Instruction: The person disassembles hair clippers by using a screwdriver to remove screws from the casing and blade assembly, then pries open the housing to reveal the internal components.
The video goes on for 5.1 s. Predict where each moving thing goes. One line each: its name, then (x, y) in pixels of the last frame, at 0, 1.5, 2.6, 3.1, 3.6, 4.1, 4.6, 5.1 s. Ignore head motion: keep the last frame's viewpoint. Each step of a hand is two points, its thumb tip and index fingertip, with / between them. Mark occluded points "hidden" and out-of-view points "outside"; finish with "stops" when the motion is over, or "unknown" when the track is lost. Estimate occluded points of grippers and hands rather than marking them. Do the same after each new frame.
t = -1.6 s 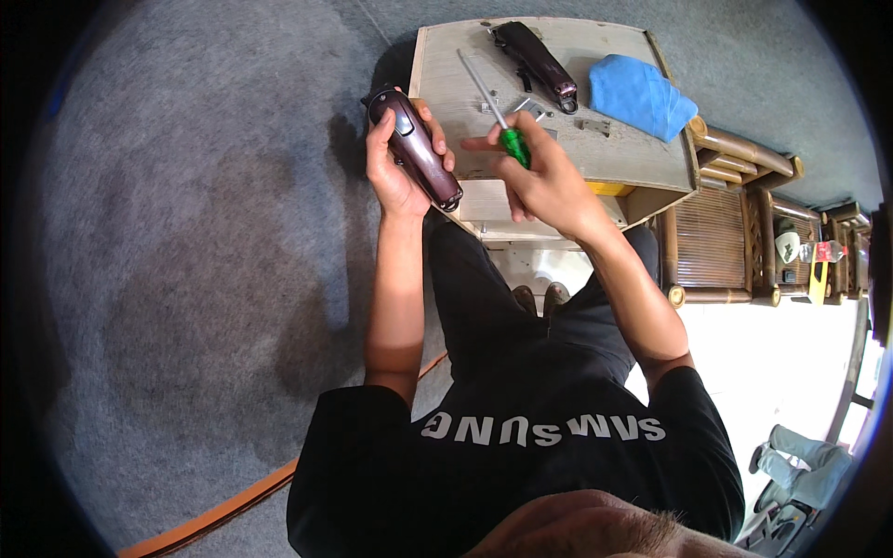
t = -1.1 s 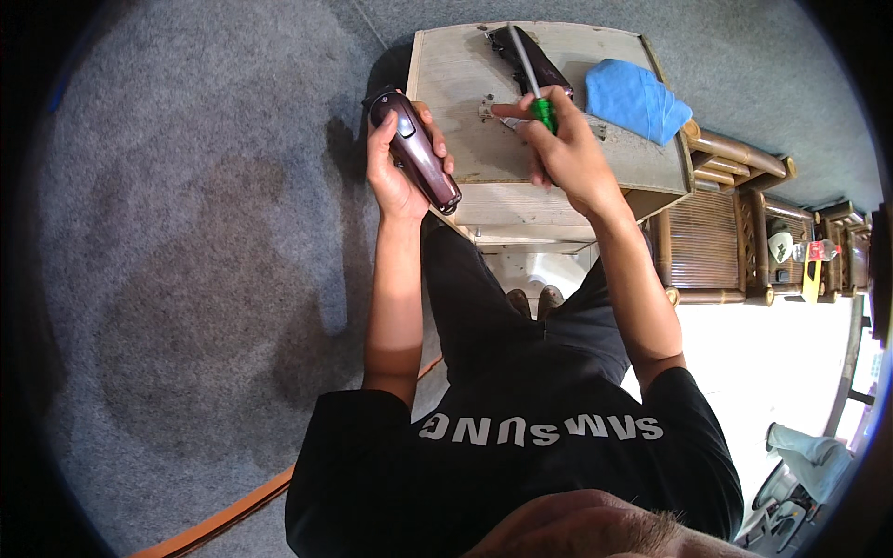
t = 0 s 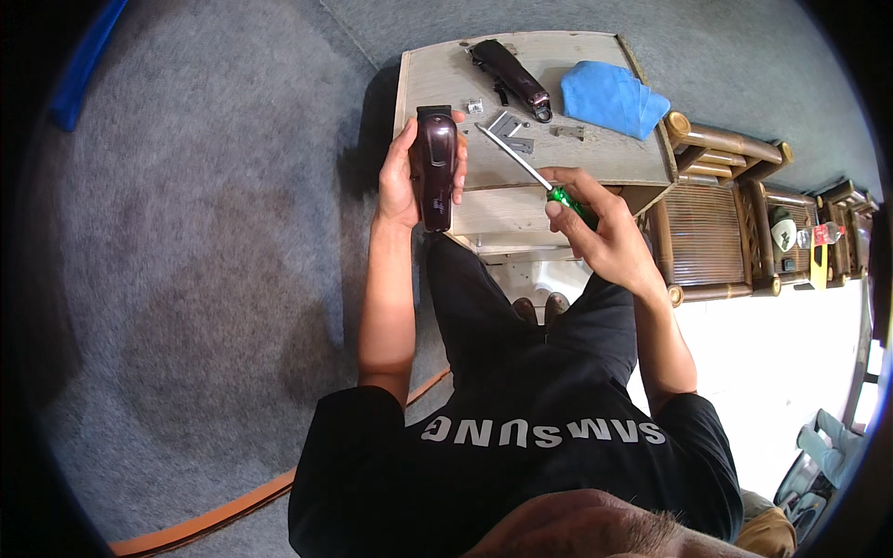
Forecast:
hair clipper body: (435, 167) (460, 169) (462, 170) (455, 163) (455, 165) (453, 163) (449, 158) (446, 156)
green-handled screwdriver: (554, 191) (572, 212) (571, 199) (568, 184) (570, 181) (564, 176) (551, 159) (536, 131)
maroon clipper housing cover: (438, 165) (469, 164) (468, 168) (461, 163) (459, 164) (459, 162) (455, 158) (452, 154)
left hand: (401, 118)/(463, 117) (487, 138)/(507, 129) (480, 131)/(502, 125) (466, 116)/(496, 117) (466, 116)/(495, 115) (462, 114)/(492, 112) (451, 101)/(483, 110) (441, 97)/(477, 108)
right hand: (554, 210)/(545, 179) (585, 204)/(550, 184) (566, 208)/(580, 157) (568, 196)/(579, 142) (571, 193)/(582, 142) (564, 192)/(578, 156) (551, 174)/(561, 164) (529, 143)/(542, 140)

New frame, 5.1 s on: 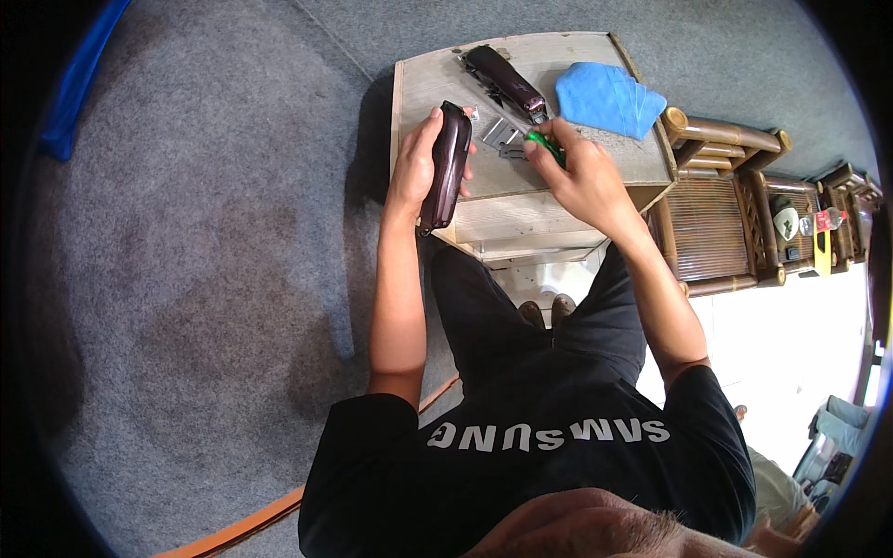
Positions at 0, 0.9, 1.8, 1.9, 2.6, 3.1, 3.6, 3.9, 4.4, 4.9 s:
hair clipper body: (444, 166) (446, 168) (427, 163) (428, 163) (423, 162) (419, 162) (421, 159) (425, 159) stops
green-handled screwdriver: (532, 137) (481, 105) (485, 111) (484, 108) (484, 102) (476, 148) (440, 173) (444, 169) (474, 160) (608, 91)
maroon clipper housing cover: (449, 165) (451, 168) (432, 160) (433, 160) (426, 159) (422, 160) (423, 151) (426, 148) (438, 141) (560, 70)
left hand: (435, 108)/(472, 116) (438, 115)/(470, 126) (395, 113)/(436, 101) (394, 113)/(436, 100) (388, 113)/(434, 99) (374, 116)/(423, 99) (380, 112)/(421, 101) (383, 111)/(423, 101) stops
right hand: (526, 149)/(538, 145) (472, 120)/(489, 119) (486, 127)/(504, 116) (484, 127)/(503, 117) (485, 117)/(497, 106) (447, 166)/(482, 162) (427, 197)/(460, 187) (432, 194)/(465, 186) (452, 187)/(484, 184) (571, 106)/(599, 120)

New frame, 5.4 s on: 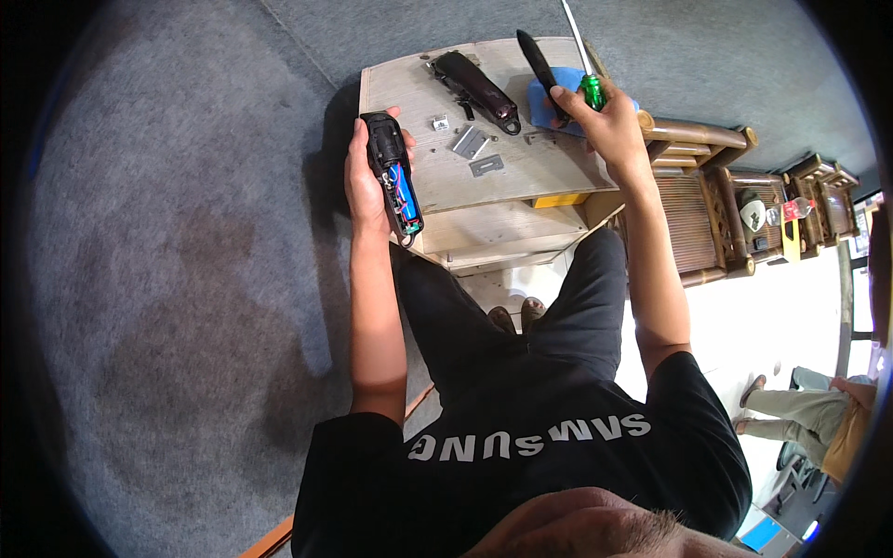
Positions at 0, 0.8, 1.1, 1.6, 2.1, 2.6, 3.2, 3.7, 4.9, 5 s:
hair clipper body: (393, 176) (396, 173) (397, 176) (399, 181) (404, 181) stops
green-handled screwdriver: (590, 81) (578, 85) (587, 89) (497, 159) (503, 183) (507, 182) (511, 185) (513, 154) (511, 164) (508, 164)
left hand: (354, 122)/(397, 111) (355, 118)/(399, 109) (358, 120)/(400, 114) (364, 123)/(416, 122) (378, 122)/(427, 123) unknown
right hand: (553, 93)/(568, 106) (558, 91)/(588, 97) (561, 86)/(588, 90) (493, 174)/(507, 154) (513, 200)/(494, 174) (518, 199)/(497, 175) (521, 198)/(504, 174) (555, 158)/(553, 153) (547, 180)/(567, 156) (543, 184)/(565, 156)

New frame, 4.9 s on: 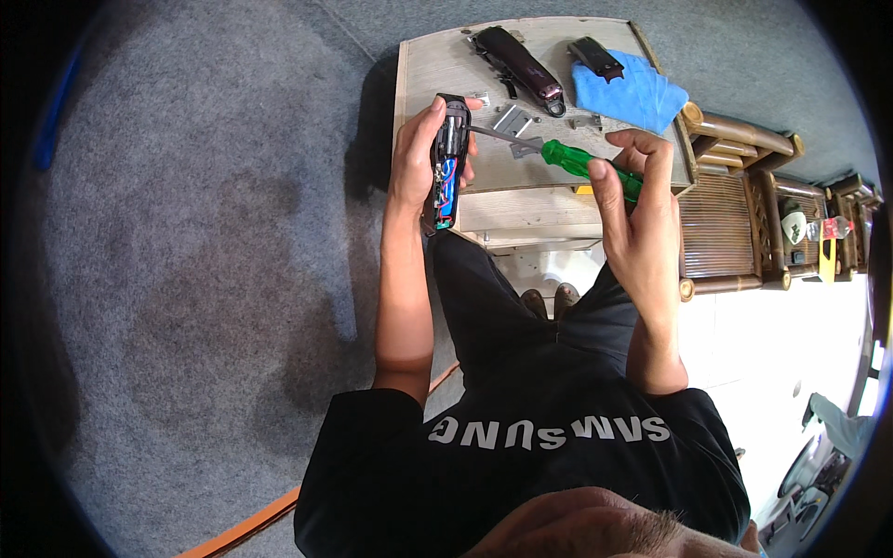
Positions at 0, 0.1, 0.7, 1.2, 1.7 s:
right hand: (589, 170)/(611, 146) (584, 175)/(609, 146) (595, 168)/(612, 147) (595, 163)/(620, 136) (601, 148)/(615, 139)

